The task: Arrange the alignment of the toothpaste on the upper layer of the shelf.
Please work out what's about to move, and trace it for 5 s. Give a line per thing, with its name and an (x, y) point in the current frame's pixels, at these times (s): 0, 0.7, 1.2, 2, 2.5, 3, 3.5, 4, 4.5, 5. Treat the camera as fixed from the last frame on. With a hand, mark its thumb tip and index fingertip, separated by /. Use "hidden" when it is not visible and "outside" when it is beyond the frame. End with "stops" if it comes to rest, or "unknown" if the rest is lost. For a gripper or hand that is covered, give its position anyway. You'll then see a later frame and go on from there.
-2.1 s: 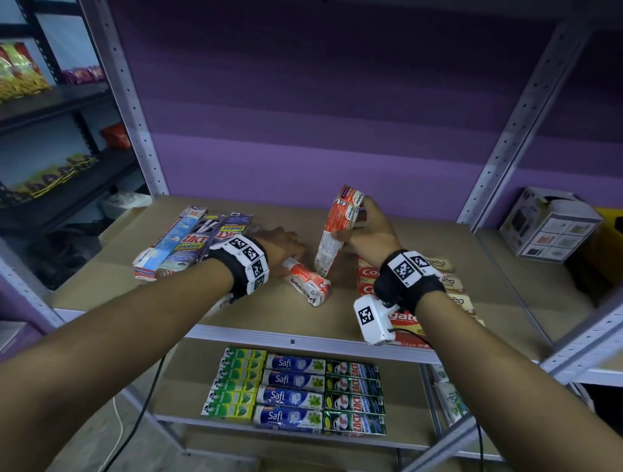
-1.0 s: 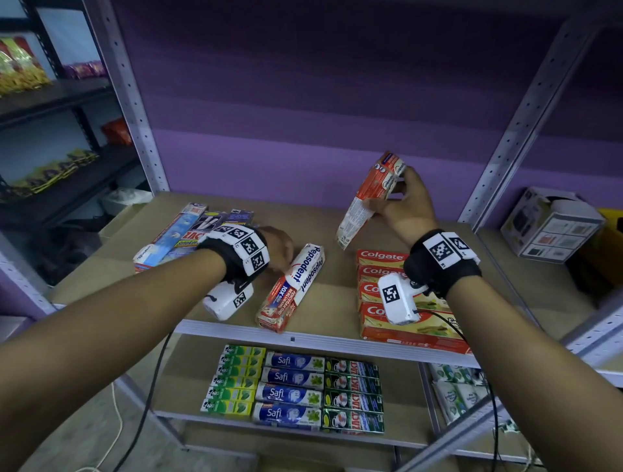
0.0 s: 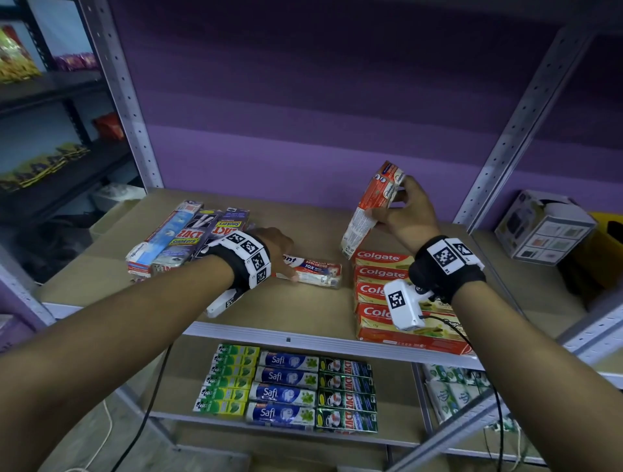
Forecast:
red and white Pepsodent box: (302, 270) (318, 265) (290, 262) (235, 262) stops
red and white Pepsodent box: (372, 209) (372, 207) (308, 216) (271, 240) (265, 238) (258, 237) (250, 243) stops
blue and white Pepsodent box: (165, 235) (165, 235) (165, 235) (165, 235) (165, 235) (165, 235) (167, 223) (160, 229) (152, 219) (225, 214)
left hand: (298, 279)/(287, 252) (310, 274)/(309, 255) (255, 258)/(258, 249) (240, 256)/(242, 251) (244, 256)/(248, 247) (230, 239)/(240, 230) (177, 234)/(170, 220) (170, 235)/(159, 222) (144, 210)/(147, 209) (212, 200)/(229, 202)
right hand: (366, 212)/(384, 188) (364, 211)/(383, 184) (313, 222)/(309, 192) (289, 244)/(280, 237) (292, 274)/(282, 238) (287, 270)/(281, 234) (224, 238)/(216, 218) (221, 245)/(204, 236) (220, 244)/(203, 232) (264, 223)/(257, 187)

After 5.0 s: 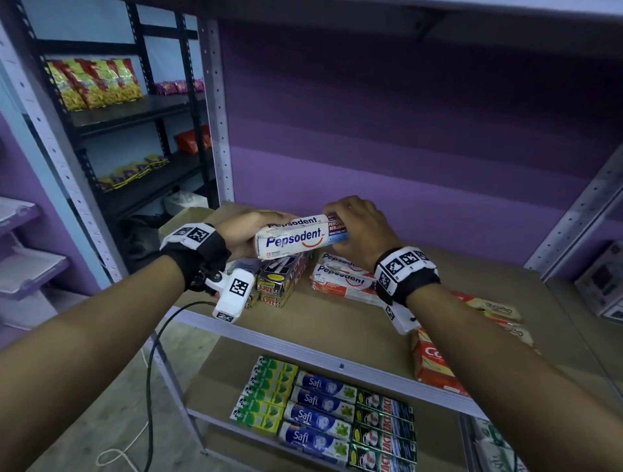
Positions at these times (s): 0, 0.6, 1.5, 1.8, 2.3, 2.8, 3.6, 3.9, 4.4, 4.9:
blue and white Pepsodent box: (302, 236) (343, 280) (349, 302) stops
red and white Pepsodent box: (220, 288) (220, 288) (220, 288) (220, 288) (227, 279) (229, 260) (226, 254) (237, 222) (316, 206) (370, 232)
left hand: (288, 221)/(302, 223) (309, 231)/(313, 238) (285, 238)/(292, 238) (259, 233)/(262, 233) (224, 282)/(230, 267) (221, 285)/(229, 263) (211, 264)/(215, 248) (215, 239)/(215, 226) (287, 233)/(286, 212) (349, 260)/(346, 231)
right hand: (330, 246)/(328, 212) (378, 291)/(372, 272) (368, 317)/(376, 286) (321, 269)/(326, 256) (266, 263)/(251, 249) (268, 263)/(254, 250) (269, 263)/(254, 251) (268, 262)/(256, 250) (338, 190)/(353, 188) (387, 212)/(395, 199)

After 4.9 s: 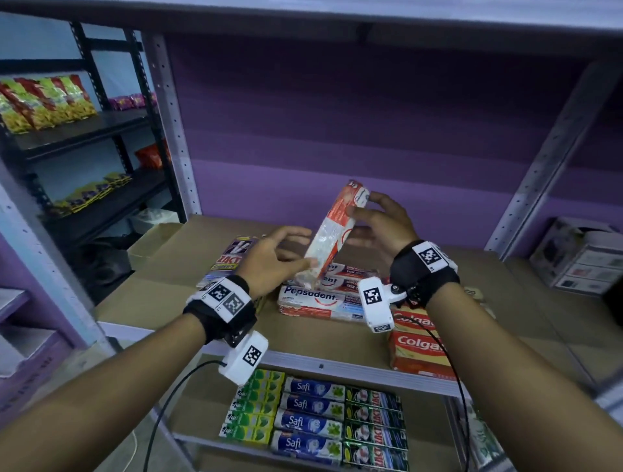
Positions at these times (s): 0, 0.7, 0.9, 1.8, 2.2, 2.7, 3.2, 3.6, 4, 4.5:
red and white Pepsodent box: (336, 283) (336, 283) (336, 283) (336, 283) (336, 283) (336, 283) (321, 291) (321, 302) (322, 314) (321, 324)
red and white Pepsodent box: (343, 270) (343, 270) (343, 270) (343, 270) (343, 270) (327, 269) (323, 269) (321, 277) (325, 282) (332, 281)
blue and white Pepsodent box: (326, 303) (326, 303) (326, 303) (326, 303) (326, 303) (326, 303) (326, 303) (326, 303) (328, 315) (324, 321)
red and white Pepsodent box: (333, 232) (341, 264) (335, 264) (330, 331) (325, 338) (330, 339) (332, 338) (331, 336) (332, 335) (329, 332)
left hand: (317, 261)/(311, 233) (335, 243)/(329, 229) (323, 248)/(317, 236) (287, 335)/(288, 310) (294, 330)/(288, 320) (294, 329)/(276, 294) (293, 330)/(276, 295) (292, 332)/(280, 297) (292, 331)/(281, 300) (295, 349)/(283, 297)
right hand: (348, 211)/(356, 198) (349, 257)/(351, 228) (347, 307)/(345, 280) (363, 352)/(342, 318) (361, 355)/(345, 329) (337, 271)/(337, 259) (340, 279)/(331, 265) (333, 294)/(330, 272) (336, 296)/(333, 279) (352, 366)/(340, 297)

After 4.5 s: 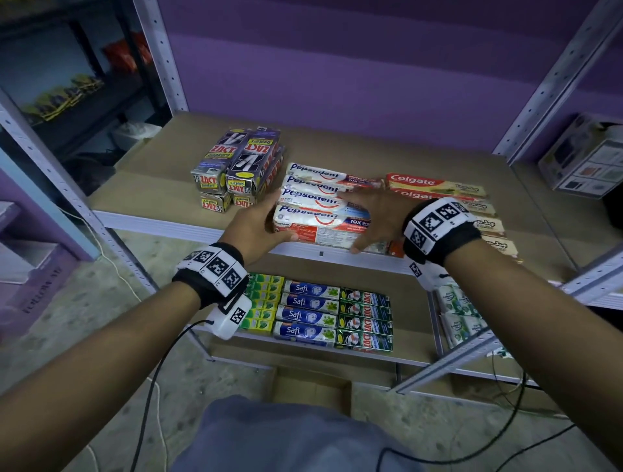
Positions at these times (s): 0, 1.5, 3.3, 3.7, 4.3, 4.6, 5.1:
red and white Pepsodent box: (326, 189) (278, 151) stops
blue and white Pepsodent box: (327, 202) (256, 153) stops
purple Zact toothpaste box: (219, 158) (223, 158) (160, 158) (156, 156) (135, 143) (151, 132) (131, 125)
purple Zact toothpaste box: (252, 160) (248, 158) (188, 165) (177, 173) (156, 154) (163, 149) (162, 124)
purple Zact toothpaste box: (214, 200) (214, 200) (214, 200) (214, 200) (214, 200) (214, 200) (224, 175)
left hand: (296, 237)/(283, 188) (226, 154)/(216, 150) (163, 165)/(161, 158) (159, 163)/(158, 158) (142, 151)/(141, 148) (178, 147)/(176, 143) (243, 184)/(238, 158)
right hand: (352, 251)/(342, 190) (260, 150)/(262, 135) (169, 151)/(178, 145) (171, 165)/(182, 162) (180, 160)/(168, 148) (228, 139)/(208, 132) (278, 154)/(261, 154)

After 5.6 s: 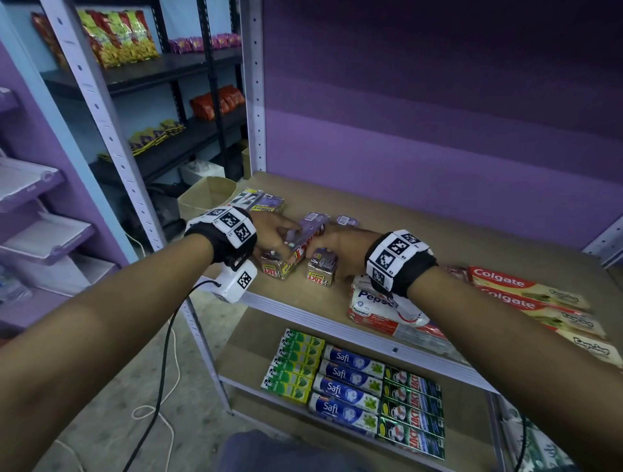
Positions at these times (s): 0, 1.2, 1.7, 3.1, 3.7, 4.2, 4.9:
purple Zact toothpaste box: (294, 245) (294, 249) (291, 254) (337, 246) (333, 243) (331, 244) (313, 237)
purple Zact toothpaste box: (330, 251) (360, 215) (374, 220) (355, 215) (337, 219) (333, 219) (317, 216)
left hand: (293, 263)/(302, 229) (294, 258)/(286, 238) (266, 251)/(270, 234) (298, 242)/(299, 223) (293, 236)/(302, 217) (291, 229)/(295, 219) (228, 221)/(229, 212)
right hand: (343, 278)/(312, 257) (377, 210)/(376, 184) (391, 218)/(395, 194) (373, 222)/(374, 203) (361, 238)/(358, 221) (352, 235)/(347, 227) (283, 230)/(269, 217)

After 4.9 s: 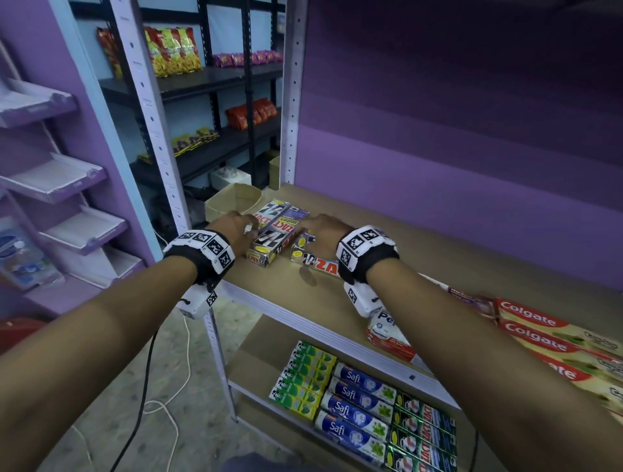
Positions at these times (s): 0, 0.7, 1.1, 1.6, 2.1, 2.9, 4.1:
purple Zact toothpaste box: (263, 218) (261, 218) (259, 218) (258, 229) (282, 265) (289, 275) (323, 299)
purple Zact toothpaste box: (277, 235) (270, 243) (271, 244) (301, 200) (331, 193) (372, 216) (343, 271)
left hand: (255, 230)/(256, 221) (244, 230)/(245, 220) (246, 229)/(246, 220) (262, 242)/(253, 229) (274, 253)/(275, 249) (275, 261)/(270, 248) (286, 279)/(278, 267)
right hand: (307, 243)/(294, 229) (282, 252)/(264, 237) (287, 252)/(268, 234) (303, 205)/(313, 184) (332, 190)/(341, 177) (364, 203)/(369, 193) (305, 257)/(318, 242)

